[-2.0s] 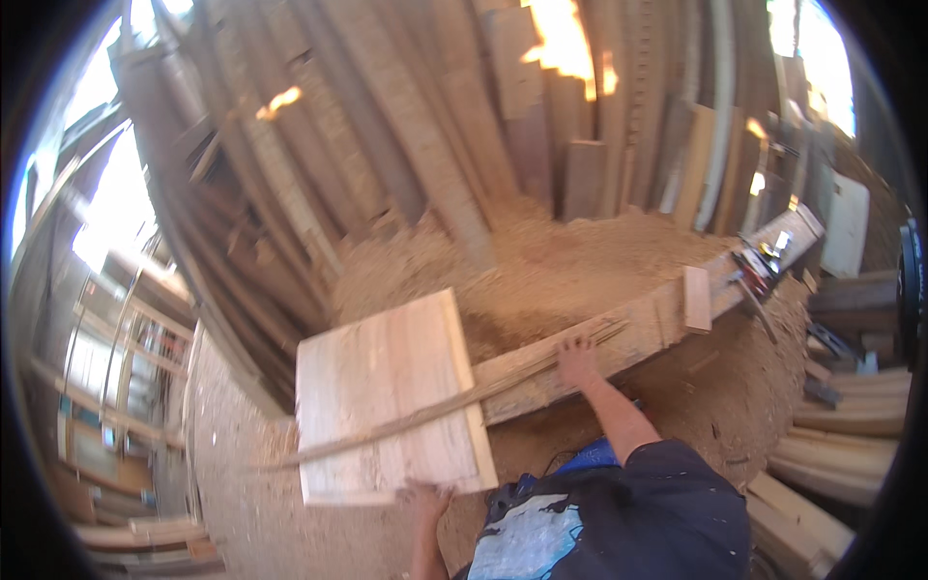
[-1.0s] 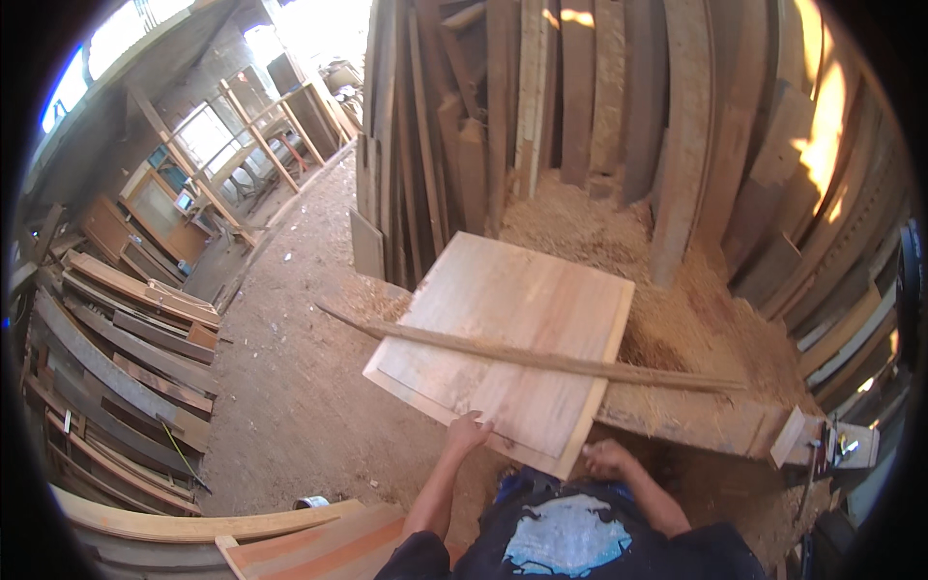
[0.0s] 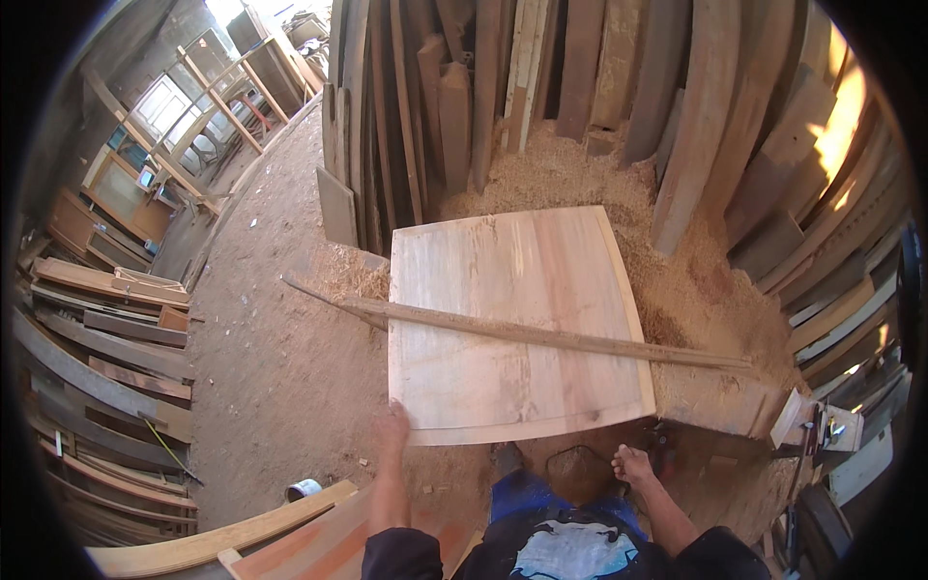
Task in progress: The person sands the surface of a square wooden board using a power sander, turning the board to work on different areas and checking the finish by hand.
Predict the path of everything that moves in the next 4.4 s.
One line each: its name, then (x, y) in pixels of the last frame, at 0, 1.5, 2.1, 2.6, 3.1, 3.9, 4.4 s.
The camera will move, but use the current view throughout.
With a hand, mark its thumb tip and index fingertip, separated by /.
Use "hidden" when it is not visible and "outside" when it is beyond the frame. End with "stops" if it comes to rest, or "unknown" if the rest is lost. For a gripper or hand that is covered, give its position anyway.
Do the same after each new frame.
square pale wooden board: (515, 322) (549, 335) (557, 359) (566, 370) (532, 377) (486, 331) (504, 333)
left hand: (394, 403)/(388, 414) (467, 433)/(469, 439) (501, 459)/(503, 465) (450, 381)/(460, 385) (433, 425)/(445, 420) (462, 432)/(473, 432) (456, 429)/(460, 436)
right hand: (621, 446)/(616, 455) (660, 431)/(647, 447) (651, 432)/(635, 440) (660, 439)/(643, 440) (654, 426)/(635, 428) (593, 404)/(586, 412) (649, 355)/(656, 359)

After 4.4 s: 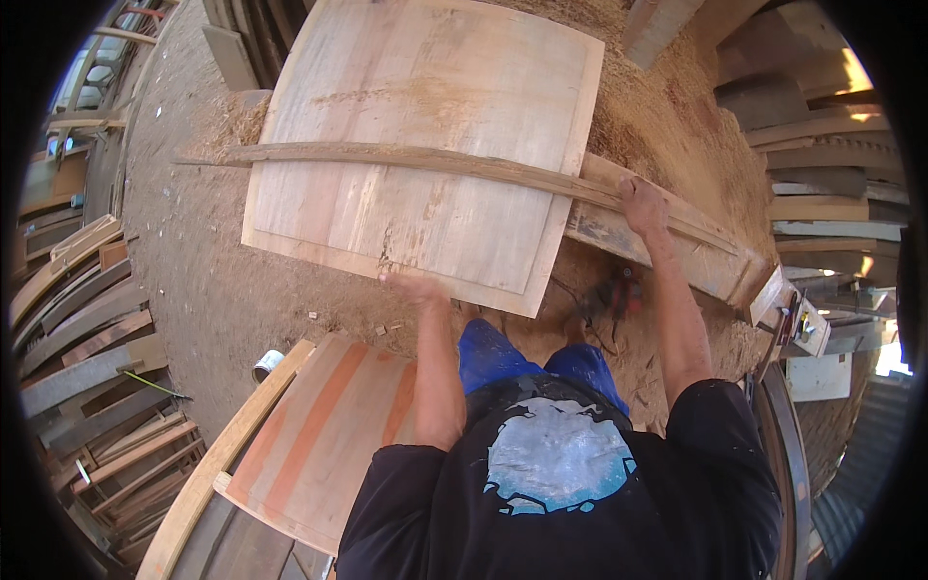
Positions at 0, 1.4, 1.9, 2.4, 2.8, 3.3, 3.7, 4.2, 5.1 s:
square pale wooden board: (423, 145) (405, 144) (373, 157) (401, 151) (387, 161) stops
left hand: (378, 276)/(389, 278) (399, 272)/(362, 282) (359, 280)/(333, 253) (261, 251)/(271, 248) (533, 341)/(531, 337) (522, 194)/(509, 153) (521, 173)/(492, 125) (535, 180)/(497, 138) (509, 178)/(478, 128)
right hand: (619, 178)/(627, 182) (626, 171)/(631, 170) (639, 173)/(645, 168) (641, 176)/(648, 174) (620, 168)/(625, 163) (602, 351)/(606, 350) (532, 349)/(530, 348) (562, 342)/(557, 340) (591, 330)/(606, 327)

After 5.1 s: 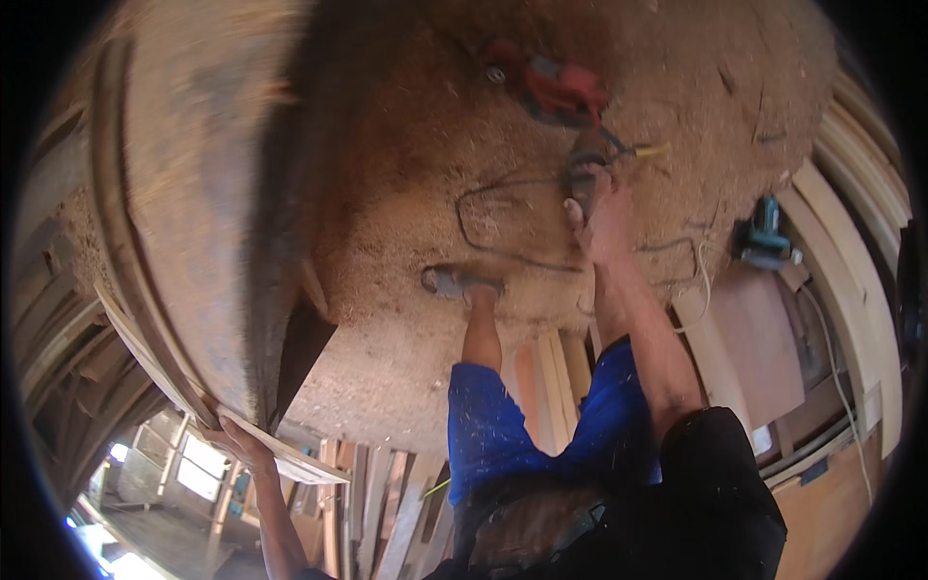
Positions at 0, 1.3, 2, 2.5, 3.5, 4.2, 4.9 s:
red power sander (planer): (551, 87) (389, 432) (330, 485) (321, 479) (309, 489) (304, 493) (352, 489)
left hand: (221, 417)/(195, 416) (355, 438)/(336, 428) (367, 476)/(375, 456) (350, 470)/(357, 453) (331, 480)/(333, 469) (321, 485)/(323, 475) (372, 488)/(380, 476)
right hand: (573, 207)/(592, 171) (405, 454)/(392, 416) (338, 528)/(343, 498) (329, 515)/(328, 492) (319, 513)/(317, 489) (312, 507)/(310, 487) (358, 515)/(356, 497)

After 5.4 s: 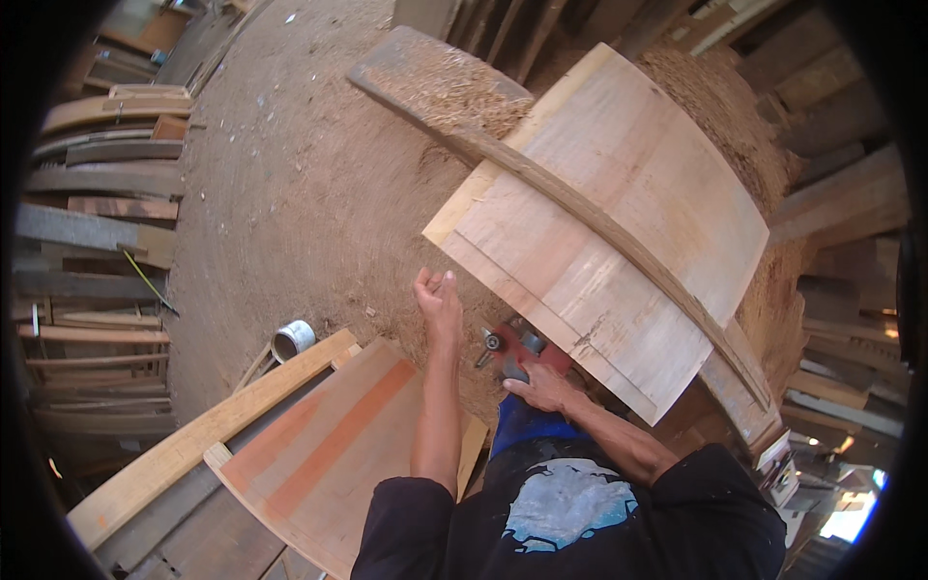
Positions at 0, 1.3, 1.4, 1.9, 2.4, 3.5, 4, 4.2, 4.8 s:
square pale wooden board: (606, 232) (612, 221) (610, 220) (615, 215) (586, 199) (615, 216) (600, 205) (618, 214) (618, 213)
red power sander (planer): (522, 354) (648, 437) hidden hidden hidden (677, 423) stops
left hand: (450, 277)/(425, 273) (526, 311)/(523, 292) (524, 313)/(522, 292) (533, 311)/(533, 288) (495, 330)/(477, 303) (538, 341)/(524, 318) (531, 302)/(531, 306) (557, 309)/(557, 315) (493, 256)/(461, 231)
right hand: (507, 384)/(523, 371) (665, 427)/(667, 433) (658, 427)/(660, 434) (629, 424)/(630, 430) (637, 429)/(637, 432) (748, 370)/(759, 363) (647, 386)/(657, 376) (653, 384)/(659, 378) (657, 376)/(648, 384)

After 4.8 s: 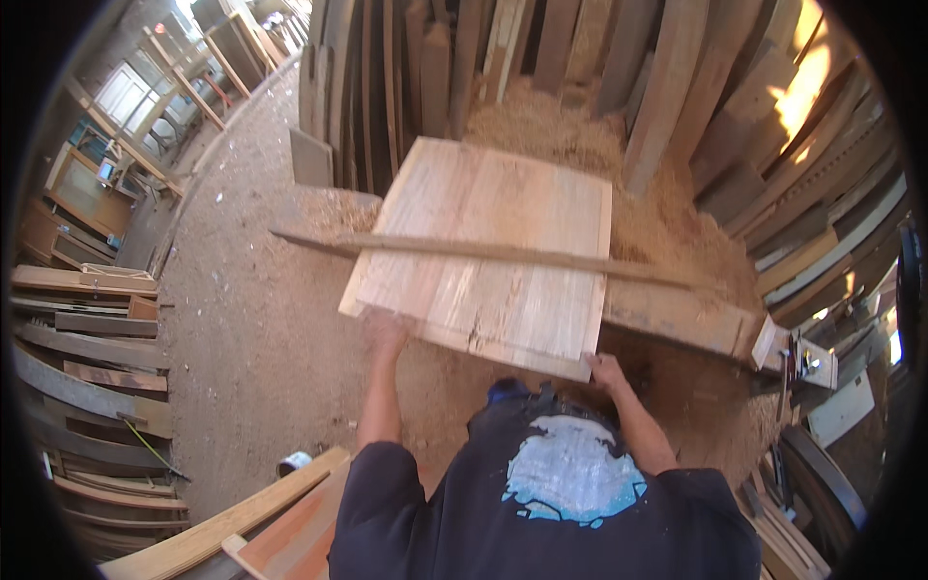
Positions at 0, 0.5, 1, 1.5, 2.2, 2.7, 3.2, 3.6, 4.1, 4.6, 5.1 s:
square pale wooden board: (489, 254) (492, 257) (492, 255) (494, 258) (500, 271) (521, 318) (530, 331) (524, 320) (527, 311) (520, 319) (531, 315)
left hand: (401, 318)/(376, 312) (507, 380)/(486, 348) (428, 334)/(409, 313) (392, 300)/(369, 286) (385, 324)/(360, 323) (430, 394)/(394, 395) (441, 416)/(420, 418) (435, 413)/(426, 413) (430, 406)/(429, 411) (427, 415)/(429, 420) (424, 415)/(427, 419)
right hand: (586, 353)/(587, 366) (594, 362)/(591, 375) (591, 362)/(589, 374) (598, 353)/(597, 364) (609, 342)/(602, 354) (645, 362)/(637, 371) (652, 340)/(649, 347) (650, 344)/(648, 351) (656, 340)/(653, 348) (653, 345)/(654, 353) (655, 350)/(657, 360)

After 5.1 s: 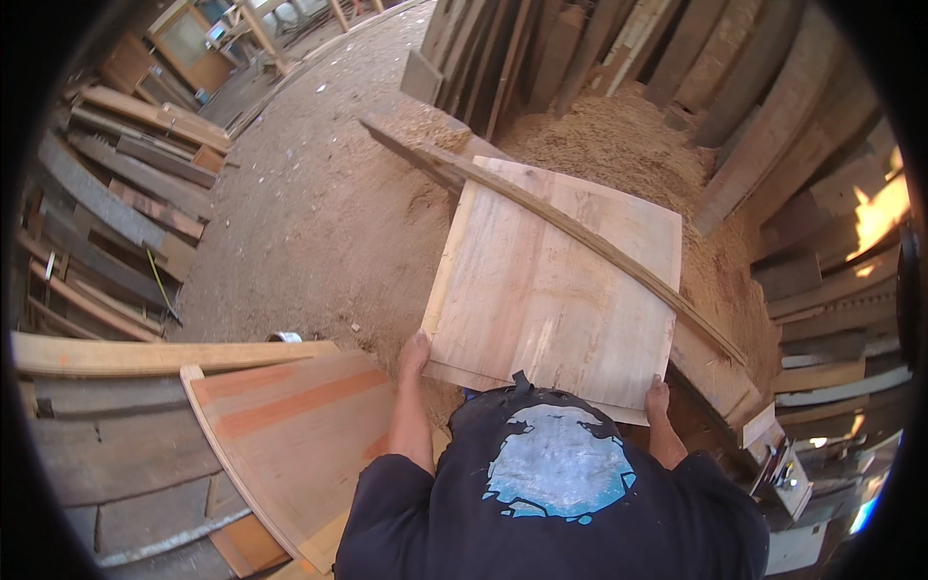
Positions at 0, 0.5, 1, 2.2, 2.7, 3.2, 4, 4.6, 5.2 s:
square pale wooden board: (558, 283) (556, 288) (556, 298) (505, 314) (508, 326) (535, 332) (587, 298) (632, 232) (624, 204)
left hand: (421, 331)/(422, 338) (435, 292)/(428, 302) (436, 279)/(429, 291) (363, 329)/(371, 337) (333, 323)/(344, 312) (292, 291)/(327, 289) (262, 233)/(294, 205) (325, 138)/(381, 140) (365, 133)/(379, 119)
right hand: (658, 373)/(655, 386) (656, 376)/(651, 391) (649, 391)/(643, 404) (642, 365)/(636, 380) (660, 375)/(655, 376) (705, 387)/(688, 367) (796, 388)/(770, 386) (795, 352)/(771, 348) (797, 314)/(779, 300)

